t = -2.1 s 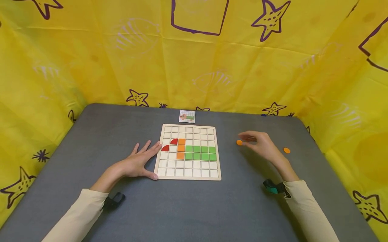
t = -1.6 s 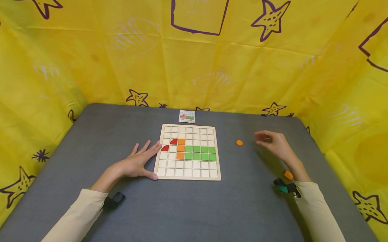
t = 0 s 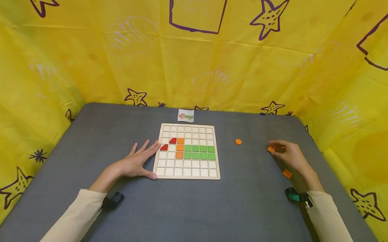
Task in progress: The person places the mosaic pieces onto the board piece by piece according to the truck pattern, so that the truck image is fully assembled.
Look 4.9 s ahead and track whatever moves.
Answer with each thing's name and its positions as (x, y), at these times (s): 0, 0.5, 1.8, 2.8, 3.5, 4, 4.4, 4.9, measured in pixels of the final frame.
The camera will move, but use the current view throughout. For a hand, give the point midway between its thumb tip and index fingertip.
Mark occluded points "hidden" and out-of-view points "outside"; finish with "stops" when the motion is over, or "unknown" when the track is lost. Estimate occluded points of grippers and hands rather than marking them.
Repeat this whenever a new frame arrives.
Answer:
orange square tile: (271, 149) (264, 149) (244, 151) (229, 148) (216, 150) (209, 149) (203, 150) (194, 152)
right hand: (270, 149) (262, 149) (242, 152) (226, 149) (213, 152) (205, 152) (199, 152) (189, 154)

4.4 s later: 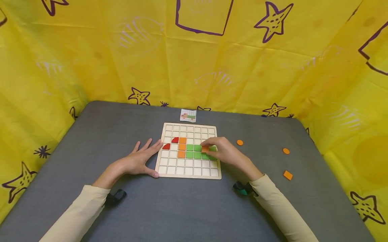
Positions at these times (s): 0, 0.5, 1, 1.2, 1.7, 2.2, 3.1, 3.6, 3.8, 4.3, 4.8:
orange square tile: (205, 149) (196, 152) (186, 150) (183, 150) (177, 152) (173, 153) stops
right hand: (201, 152) (191, 153) (181, 151) (179, 151) (172, 154) (168, 155) (167, 156) (173, 153) (178, 153) (189, 155) (205, 153)

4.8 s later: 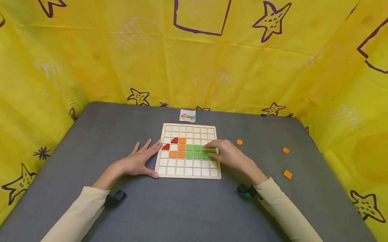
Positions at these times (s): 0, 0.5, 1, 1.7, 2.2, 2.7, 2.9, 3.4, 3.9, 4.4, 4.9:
orange square tile: (287, 174) (287, 174) (287, 174) (287, 174) (287, 174) (287, 174) (287, 174) (288, 174) (287, 172) (281, 169) (276, 164)
right hand: (204, 153) (221, 151) (230, 152) (258, 152) (269, 158) (281, 167) (284, 170) (288, 174) (287, 172) (280, 169) (273, 165)

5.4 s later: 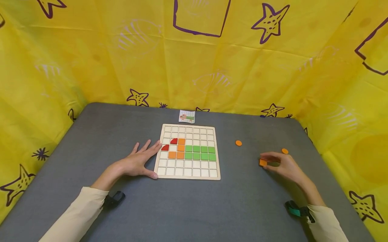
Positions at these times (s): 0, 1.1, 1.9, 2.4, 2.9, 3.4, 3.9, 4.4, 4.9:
orange square tile: (263, 163) (240, 156) (227, 152) (216, 149) (206, 148) (196, 150) (185, 152) (177, 151) (169, 153)
right hand: (261, 162) (238, 157) (224, 153) (213, 150) (203, 149) (193, 151) (180, 153) (172, 152) (163, 154)

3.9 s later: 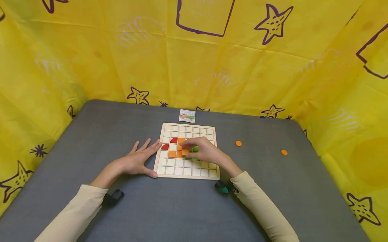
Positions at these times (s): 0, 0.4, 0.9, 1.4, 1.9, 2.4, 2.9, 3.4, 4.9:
orange square tile: (185, 152) (178, 151) (169, 152) (164, 153) stops
right hand: (180, 153) (172, 151) (163, 153) (157, 154) (160, 154) (177, 143) (201, 135) (221, 124) (262, 118)

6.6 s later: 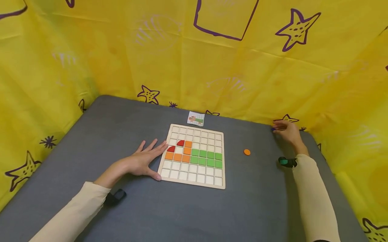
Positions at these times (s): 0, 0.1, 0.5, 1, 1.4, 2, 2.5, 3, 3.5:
dark blue round tile: (273, 129) (274, 130) (275, 132) (271, 135) (268, 136) (260, 141) (253, 141) (243, 141) (233, 140)
right hand: (273, 127) (274, 128) (275, 129) (270, 132) (267, 135) (258, 138) (250, 138) (240, 138) (230, 138)

